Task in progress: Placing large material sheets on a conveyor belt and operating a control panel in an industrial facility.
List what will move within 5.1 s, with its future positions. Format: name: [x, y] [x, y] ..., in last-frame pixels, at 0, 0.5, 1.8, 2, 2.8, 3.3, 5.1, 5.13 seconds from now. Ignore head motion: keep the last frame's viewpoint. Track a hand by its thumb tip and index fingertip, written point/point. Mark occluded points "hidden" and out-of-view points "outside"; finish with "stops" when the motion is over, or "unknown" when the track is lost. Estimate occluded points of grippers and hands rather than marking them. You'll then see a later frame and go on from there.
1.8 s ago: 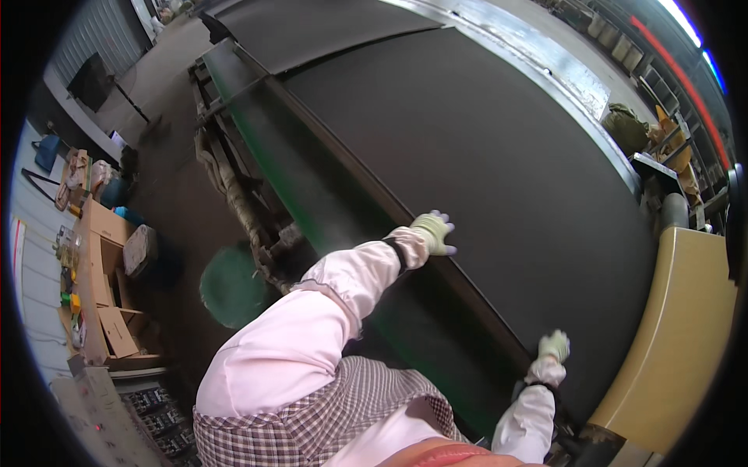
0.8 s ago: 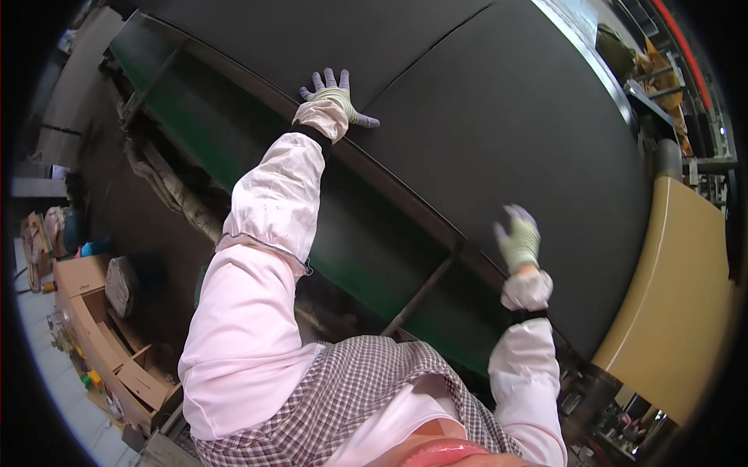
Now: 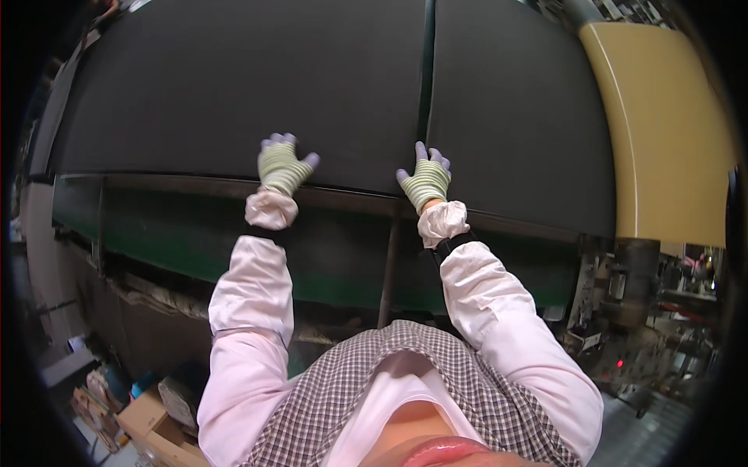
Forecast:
large black sheet: [245, 82] [341, 64] [504, 108] [527, 120] [544, 98] stops
large black sheet: hidden hidden [159, 37] [159, 37] [159, 37] [159, 129] [263, 87] [271, 88]
left hand: [308, 160]/[290, 146] [268, 170]/[252, 161] [448, 196]/[428, 175] [474, 200]/[460, 183] [413, 190]/[396, 162] [260, 147]/[230, 128] [199, 172]/[187, 164] [194, 172]/[181, 163]
right hand: [401, 176]/[420, 146] [494, 194]/[497, 172] [572, 214]/[576, 213] [555, 217]/[560, 214] [516, 239]/[521, 223] [394, 199]/[388, 176] [489, 185]/[496, 160] [490, 185]/[498, 159]

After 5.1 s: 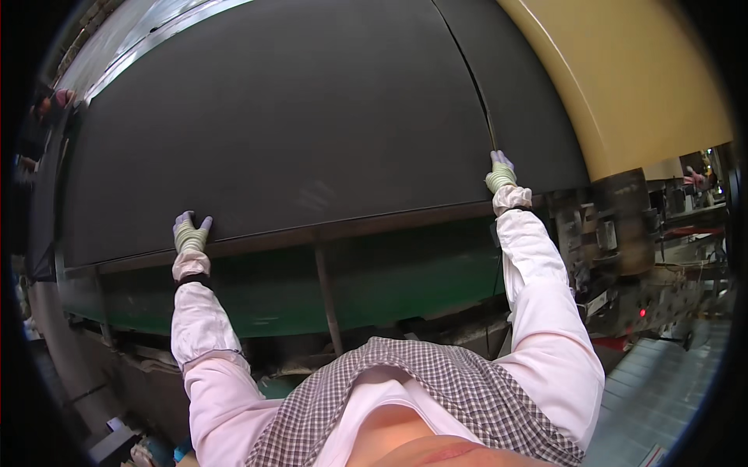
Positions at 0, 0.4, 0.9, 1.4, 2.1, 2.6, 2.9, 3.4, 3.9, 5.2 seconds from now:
large black sheet: [280, 123] [265, 129] [224, 136] [185, 131] [185, 131] [185, 131] [185, 131] [185, 131] [185, 131] hidden
large black sheet: [44, 210] [44, 210] [44, 210] [44, 210] [59, 211] [71, 202] [79, 182] [89, 172] [98, 166] [160, 126]
left hand: [208, 221]/[191, 214] [224, 240]/[205, 232] [233, 237]/[217, 224] [224, 232]/[212, 204] [89, 221]/[75, 215] [125, 218]/[107, 203] [94, 203]/[87, 194] [99, 216]/[90, 211] [121, 225]/[110, 216] [238, 222]/[229, 203]
right hand: [489, 176]/[490, 153] [496, 165]/[503, 151] [435, 191]/[434, 166] [328, 218]/[316, 191] [155, 244]/[136, 226] [115, 218]/[111, 201] [142, 218]/[144, 190] [224, 200]/[222, 174] [311, 179]/[314, 152] [310, 274]/[311, 245]

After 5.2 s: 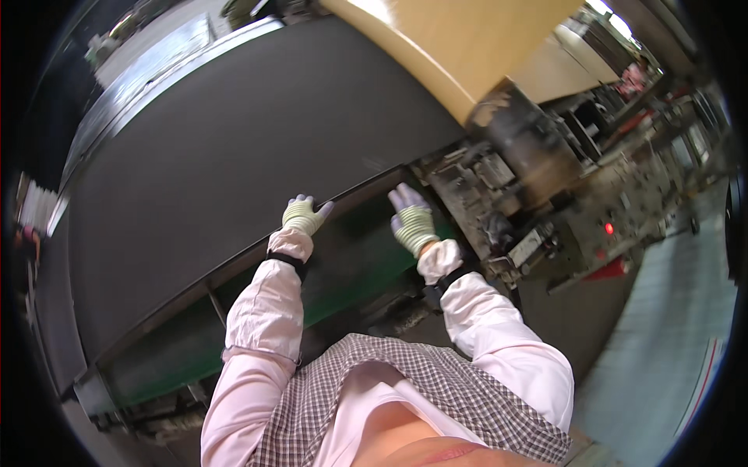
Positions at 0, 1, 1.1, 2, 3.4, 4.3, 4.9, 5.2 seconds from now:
large black sheet: [240, 158] [107, 285] [107, 285] [107, 285] [107, 285] hidden hidden hidden
large black sheet: [54, 298] [54, 298] [54, 298] [88, 272] [141, 198] [113, 234] [118, 240] [93, 259]
left hand: [330, 206]/[312, 202] outside outside [139, 302]/[124, 292] [176, 294]/[163, 290] [252, 229]/[243, 223] [157, 322]/[147, 319] [120, 327]/[110, 326]
right hand: [398, 218]/[393, 194] [289, 297]/[270, 280] [283, 302]/[264, 287] [181, 284]/[176, 251] [358, 182]/[354, 153] [254, 210]/[241, 207] [323, 188]/[322, 177] [232, 234]/[220, 223]

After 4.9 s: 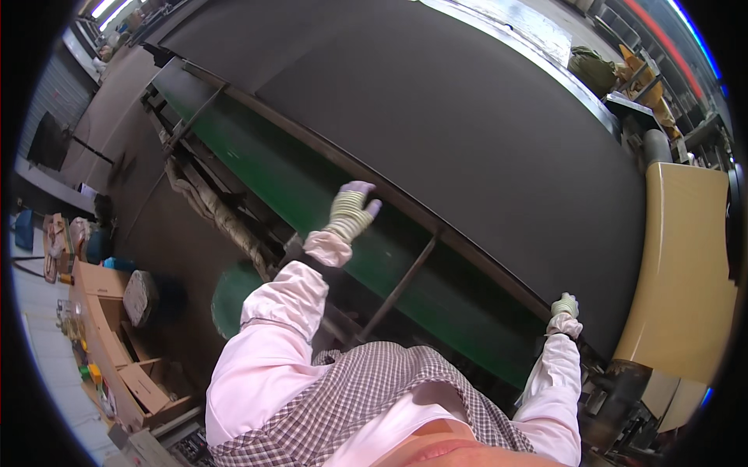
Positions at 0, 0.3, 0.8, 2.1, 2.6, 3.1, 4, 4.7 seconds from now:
large black sheet: [257, 37] [257, 37] [316, 56] [458, 101] [514, 146] [568, 211] [524, 200] [558, 182]
large black sheet: hidden hidden hidden hidden hidden hidden [266, 34] [273, 62]
left hand: [377, 202]/[373, 186] [328, 140]/[320, 124] [333, 124]/[321, 106] [369, 169]/[361, 157] [378, 174]/[371, 156] [443, 225]/[438, 204] [467, 225]/[458, 209] [347, 130]/[326, 103]
right hand: [555, 306]/[560, 298] [505, 255]/[510, 239] [385, 179]/[383, 160] [504, 265]/[520, 249] [550, 302]/[562, 288] [582, 327]/[592, 319] [551, 340]/[563, 326] [473, 270]/[479, 247]

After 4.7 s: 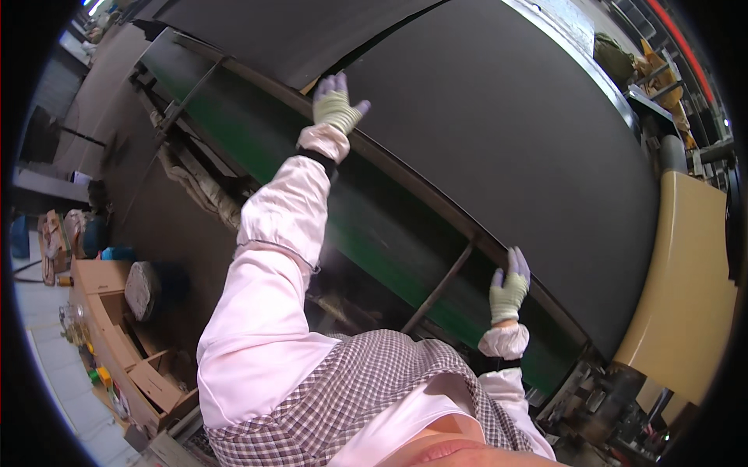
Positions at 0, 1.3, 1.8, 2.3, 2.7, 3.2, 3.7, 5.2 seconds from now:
large black sheet: [286, 29] [412, 61] [450, 103] [518, 137] [480, 119] [443, 81] [430, 63] [430, 63]
large black sheet: hidden hidden hidden hidden hidden outside outside [321, 1]
left hand: [370, 108]/[345, 76] [394, 127]/[382, 107] [401, 150]/[384, 131] [397, 149]/[386, 125] [415, 165]/[403, 139] [481, 212]/[471, 188] [338, 129]/[331, 102] [330, 78]/[326, 54]
right hand: [503, 272]/[513, 251] [511, 236]/[520, 219] [558, 287]/[565, 268] [582, 313]/[588, 296] [585, 308]/[589, 304] [556, 269]/[567, 249] [511, 256]/[520, 231] [391, 140]/[412, 123]

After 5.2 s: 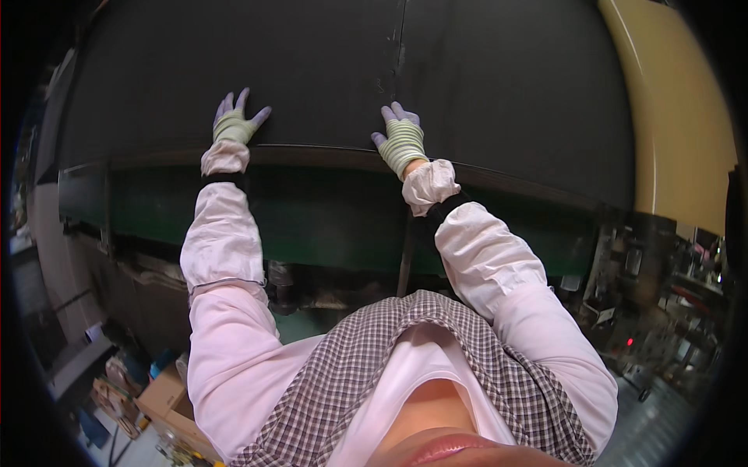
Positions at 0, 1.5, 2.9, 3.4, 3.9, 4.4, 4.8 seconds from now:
large black sheet: [240, 64] [487, 64] [390, 67] [329, 65] stops
large black sheet: hidden hidden [91, 125] [130, 103] [165, 102] [225, 64] [298, 38]
left hand: [279, 109]/[257, 85] [375, 131]/[344, 109] [450, 144]/[425, 128] [223, 98]/[185, 81] [287, 113]/[271, 86] [261, 110]/[248, 98] [232, 125]/[216, 116]
right hand: [378, 137]/[389, 109] [598, 176]/[597, 174] [559, 215]/[568, 192] [449, 171]/[448, 139] [311, 119]/[316, 92] [440, 140]/[439, 113] [484, 156]/[497, 135]

